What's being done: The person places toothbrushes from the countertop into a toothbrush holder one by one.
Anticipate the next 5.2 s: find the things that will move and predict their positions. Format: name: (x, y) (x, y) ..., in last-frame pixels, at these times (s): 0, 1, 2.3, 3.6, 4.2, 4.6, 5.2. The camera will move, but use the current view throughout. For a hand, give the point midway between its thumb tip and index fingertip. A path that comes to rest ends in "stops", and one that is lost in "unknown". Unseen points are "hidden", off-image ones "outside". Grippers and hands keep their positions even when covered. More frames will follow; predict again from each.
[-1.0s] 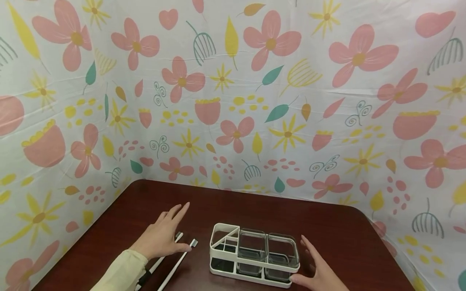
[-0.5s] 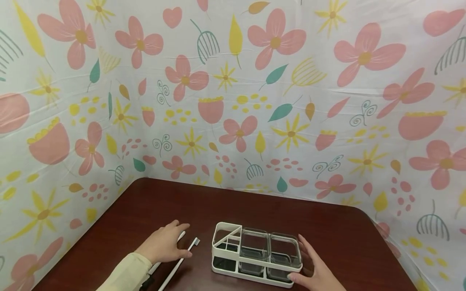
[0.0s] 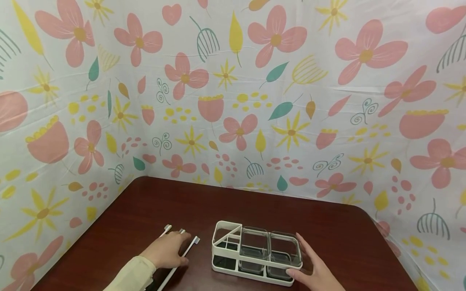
white toothbrush with bluish bristles: (180, 261) (180, 261) (181, 251) (194, 227) (201, 221) (208, 217) (218, 213)
left hand: (196, 249) (192, 255) (198, 242) (200, 214) (207, 206) (214, 202) (222, 196)

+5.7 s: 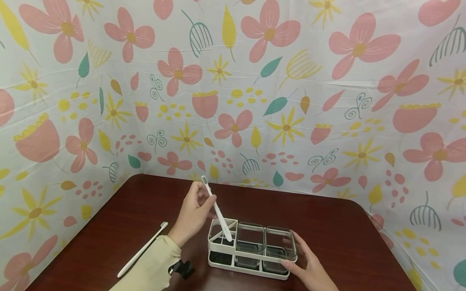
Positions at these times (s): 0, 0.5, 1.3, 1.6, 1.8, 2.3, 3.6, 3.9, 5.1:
white toothbrush with bluish bristles: (216, 208) (221, 212) (224, 221) (224, 223) (225, 225) (226, 227) stops
left hand: (220, 194) (225, 200) (230, 210) (230, 211) (231, 212) (233, 215) (235, 223) (236, 223) (235, 218)

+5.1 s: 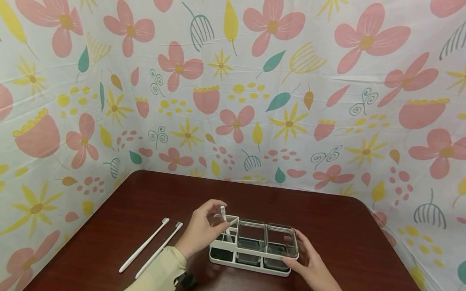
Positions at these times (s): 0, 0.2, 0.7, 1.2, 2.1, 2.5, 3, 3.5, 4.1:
left hand: (236, 216) (236, 213) (228, 210) (220, 210) (196, 214) (183, 225) (177, 235) (176, 240) (174, 243)

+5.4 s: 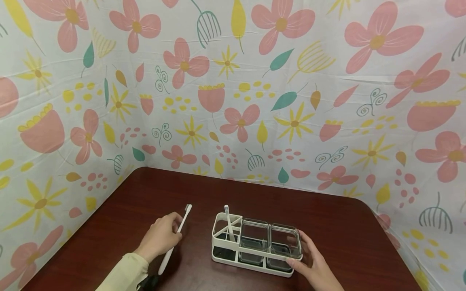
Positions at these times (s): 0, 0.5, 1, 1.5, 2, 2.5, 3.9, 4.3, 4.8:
white toothbrush: (175, 238) (181, 232) (187, 226) (193, 225) (197, 224) (201, 224) (206, 215) (207, 215) (210, 215)
left hand: (189, 228) (193, 220) (197, 216) (201, 214) (206, 214) (208, 214) (209, 209) (210, 209) (213, 209)

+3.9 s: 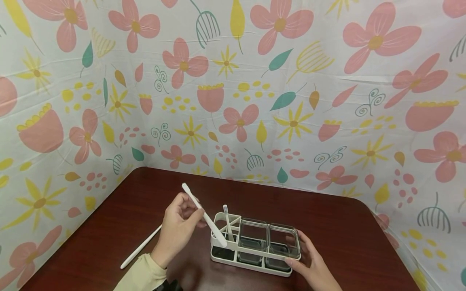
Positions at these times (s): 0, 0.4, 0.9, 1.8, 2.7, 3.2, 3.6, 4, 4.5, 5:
white toothbrush: (205, 215) (205, 214) (208, 214) (213, 213) (220, 217) (223, 221) (224, 222) (226, 224) stops
left hand: (208, 209) (209, 208) (212, 209) (215, 206) (225, 209) (229, 215) (231, 217) (231, 220) (233, 222) (235, 224)

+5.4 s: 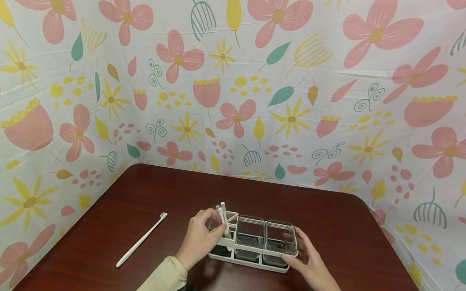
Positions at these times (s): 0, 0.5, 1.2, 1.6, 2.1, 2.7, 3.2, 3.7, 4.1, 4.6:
left hand: (232, 224) (232, 225) (227, 221) (221, 218) (209, 214) (195, 215) (185, 214) (175, 216) (170, 222) (166, 224)

